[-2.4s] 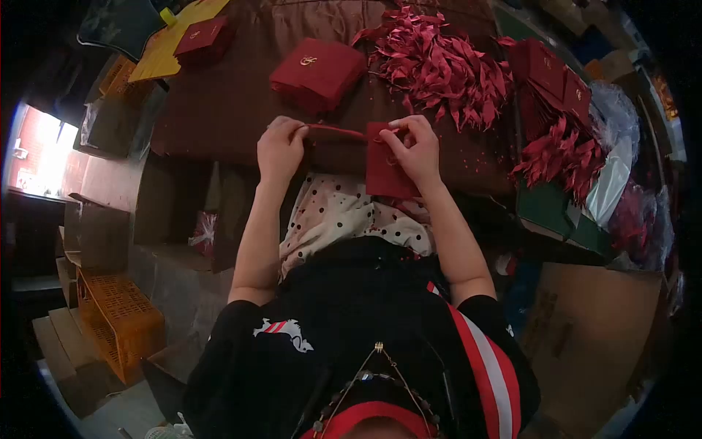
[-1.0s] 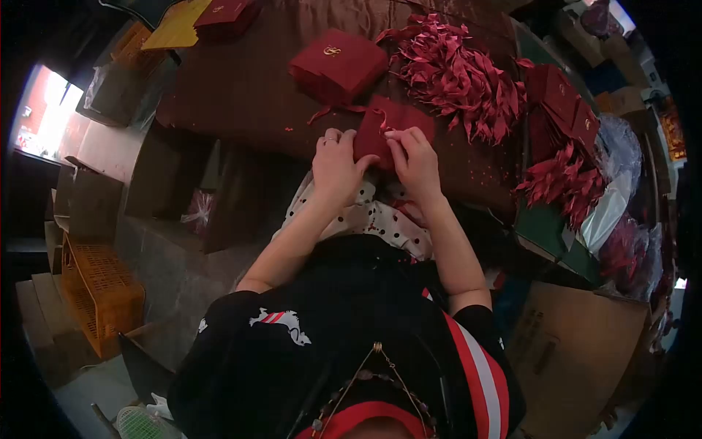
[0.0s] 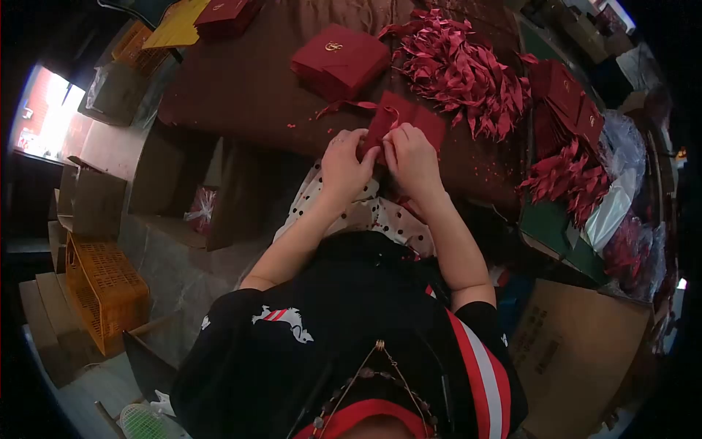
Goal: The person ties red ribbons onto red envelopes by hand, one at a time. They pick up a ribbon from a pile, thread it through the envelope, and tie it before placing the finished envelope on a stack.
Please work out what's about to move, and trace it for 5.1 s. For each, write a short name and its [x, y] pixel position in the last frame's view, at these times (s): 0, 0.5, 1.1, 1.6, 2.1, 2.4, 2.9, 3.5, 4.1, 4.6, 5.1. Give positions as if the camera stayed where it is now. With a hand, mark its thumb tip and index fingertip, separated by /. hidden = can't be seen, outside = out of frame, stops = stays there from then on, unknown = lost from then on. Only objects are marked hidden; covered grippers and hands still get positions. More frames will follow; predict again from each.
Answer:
red envelope with gold monogram: [404, 128] [403, 133] [406, 136] [406, 139] [409, 137] [412, 143] [414, 142] [416, 145] [386, 131] [398, 163] [392, 166]
red satin ribbon: [375, 108] [373, 107] [375, 114] [372, 119] [375, 118] [378, 120] [382, 119] [387, 131] hidden hidden hidden
red satin ribbon: hidden hidden hidden hidden hidden hidden hidden hidden hidden [449, 178] [441, 164]
left hand: [374, 147]/[367, 132] [371, 144]/[367, 142] [375, 154]/[369, 141] [373, 157]/[369, 144] [370, 155]/[371, 139] [370, 155]/[370, 137] [374, 151]/[375, 146] [344, 159]/[357, 121] [334, 99]/[335, 86] [370, 126]/[363, 114] [373, 161]/[352, 145]
right hand: [387, 142]/[391, 141] [382, 148]/[387, 140] [386, 150]/[389, 146] [382, 158]/[383, 151] [382, 155]/[385, 149] [389, 153]/[392, 149] [389, 160]/[391, 142] [405, 145]/[411, 131] [453, 127]/[452, 123] [396, 145]/[396, 139] [392, 145]/[394, 137]

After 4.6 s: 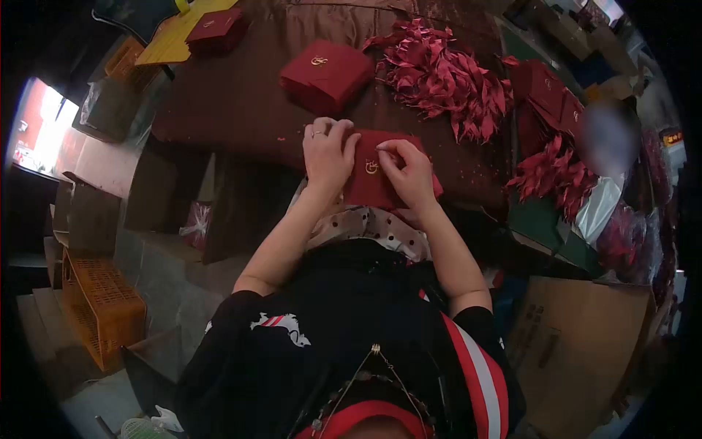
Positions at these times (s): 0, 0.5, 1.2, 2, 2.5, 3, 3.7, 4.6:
red envelope with gold monogram: [384, 170] [379, 173] [384, 170] [386, 174] [389, 168] [391, 166] [404, 164] [400, 149]
red satin ribbon: hidden hidden hidden hidden hidden hidden [334, 136] [339, 120]
red satin ribbon: [434, 181] [426, 168] [428, 162] [426, 154] [431, 152] [429, 144] [394, 145] [380, 126]
left hand: [356, 136]/[348, 124] [360, 169]/[340, 154] [362, 165]/[354, 145] [364, 173]/[359, 146] [360, 148]/[363, 140] [341, 139]/[342, 135] [381, 176]/[372, 147] [376, 156]/[359, 134]
right hand: [381, 152]/[381, 147] [378, 153]/[379, 145] [378, 155]/[380, 150] [371, 159]/[374, 153] [375, 147]/[381, 141] [375, 151]/[388, 135] [431, 131]/[441, 126] [397, 146]/[394, 135]

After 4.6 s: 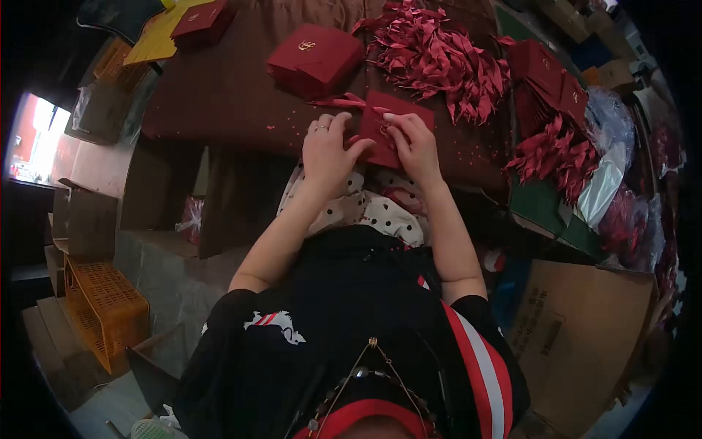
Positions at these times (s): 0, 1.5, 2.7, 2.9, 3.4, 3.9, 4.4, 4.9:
red envelope with gold monogram: [394, 132] [400, 134] [410, 133] [409, 132] [385, 184] [366, 200] [370, 206] [370, 206]
red envelope with gold monogram: [316, 50] [316, 50] [316, 50] [316, 50] [316, 50] [316, 50] [322, 58] [387, 149]
red satin ribbon: [329, 104] [328, 109] [355, 111] [356, 104] [328, 154] hidden hidden hidden
red satin ribbon: [372, 109] [377, 116] [385, 128] [388, 121] [343, 146] [315, 176] [330, 201] [330, 201]
left hand: [369, 139]/[350, 118] [362, 149]/[362, 139] [299, 142]/[301, 134] [338, 158]/[328, 111] [359, 218]/[373, 196] [353, 219]/[359, 204] [335, 95]/[333, 66] [372, 158]/[366, 138]
right hand: [390, 128]/[387, 117] [374, 152]/[376, 147] [403, 132]/[412, 129] [399, 129]/[406, 126] [421, 115]/[426, 108] [402, 85]/[401, 81] [386, 120]/[385, 114] [397, 117]/[400, 111]

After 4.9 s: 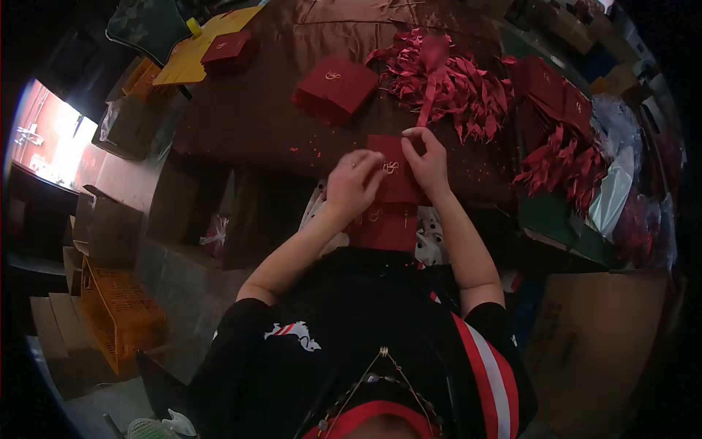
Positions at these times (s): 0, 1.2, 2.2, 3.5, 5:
red envelope with gold monogram: [399, 169] [403, 171] [413, 179] [416, 178] [408, 156]
red satin ribbon: [424, 111] [421, 111] [415, 117] [411, 144] [385, 133]
right hand: [406, 138]/[409, 132] [385, 157]/[386, 153] [392, 159]/[398, 157] [423, 132]/[423, 130] [394, 152]/[398, 146]

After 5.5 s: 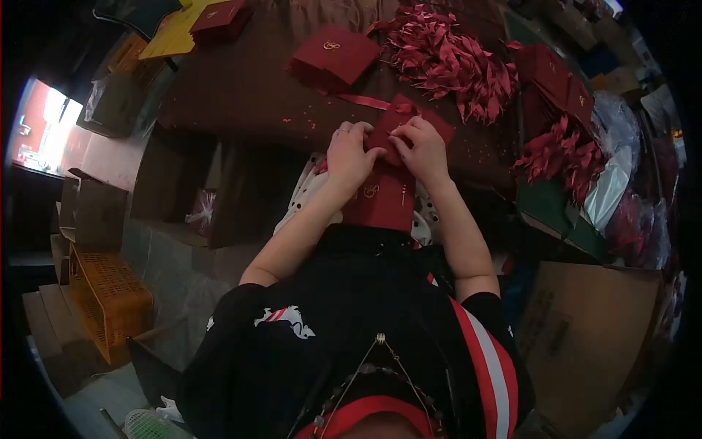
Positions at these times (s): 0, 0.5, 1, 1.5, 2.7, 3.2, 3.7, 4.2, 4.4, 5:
red envelope with gold monogram: [409, 132] [411, 128] [410, 131] [410, 131] [415, 134] [421, 136] [401, 125] [390, 132] [387, 133] [392, 138]
red satin ribbon: [391, 108] [392, 106] [388, 107] [387, 108] [392, 114] [393, 113] [356, 122] [318, 132] [314, 135] [320, 131]
left hand: [379, 151]/[367, 131] [377, 148]/[369, 128] [376, 147]/[373, 130] [372, 140]/[368, 130] [358, 122]/[358, 120] [377, 159]/[394, 143] [366, 89]/[371, 78] [380, 144]/[351, 114] [377, 144]/[348, 114] [372, 141]/[361, 110]
right hand: [395, 138]/[399, 135] [388, 139]/[391, 134] [383, 136]/[387, 135] [382, 139]/[386, 136] [393, 143]/[401, 124] [408, 128]/[414, 117] [453, 93]/[452, 85] [419, 105]/[420, 100] [382, 125]/[383, 118] [383, 116]/[384, 111]

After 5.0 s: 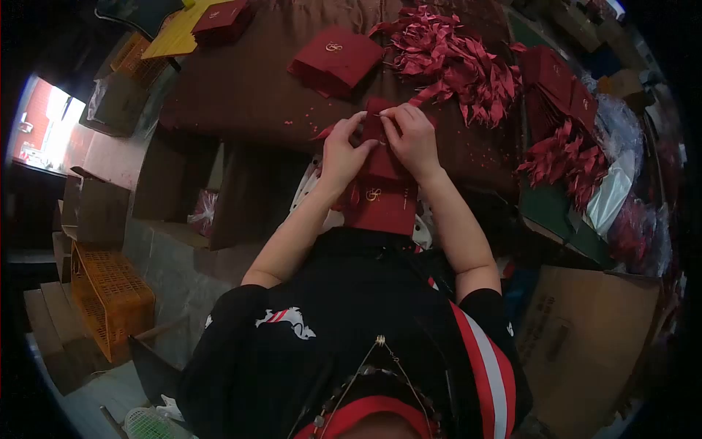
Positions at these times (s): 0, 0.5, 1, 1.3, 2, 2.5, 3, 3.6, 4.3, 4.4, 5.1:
red envelope with gold monogram: [395, 142] [396, 142] [400, 147] [400, 153] [404, 153] [409, 151] [408, 153] [412, 142] [415, 138] [416, 137] [410, 135]
red satin ribbon: [322, 134] [322, 138] [325, 138] [329, 135] [337, 127] [344, 122] [341, 126] [355, 115] stops
red satin ribbon: [423, 95] [420, 96] [417, 95] [428, 101] [374, 120] [397, 118] [399, 120] [396, 110] [407, 109] [408, 110] [396, 108]
left hand: [374, 144]/[364, 113] [374, 145]/[366, 116] [377, 147]/[368, 118] [366, 131]/[370, 119] [335, 109]/[335, 109] [388, 168]/[387, 142] [389, 167]/[387, 143] [382, 148]/[375, 127] [381, 158]/[373, 141] [381, 157]/[371, 140] [375, 159]/[375, 141]
right hand: [386, 119]/[387, 114] [382, 127]/[383, 123] [381, 126]/[381, 123] [386, 130]/[386, 123] [388, 130]/[397, 109] [416, 107]/[421, 100] [442, 96]/[454, 93] [395, 130]/[394, 123] [396, 138]/[396, 132] [395, 143]/[396, 138] [386, 154]/[385, 146]

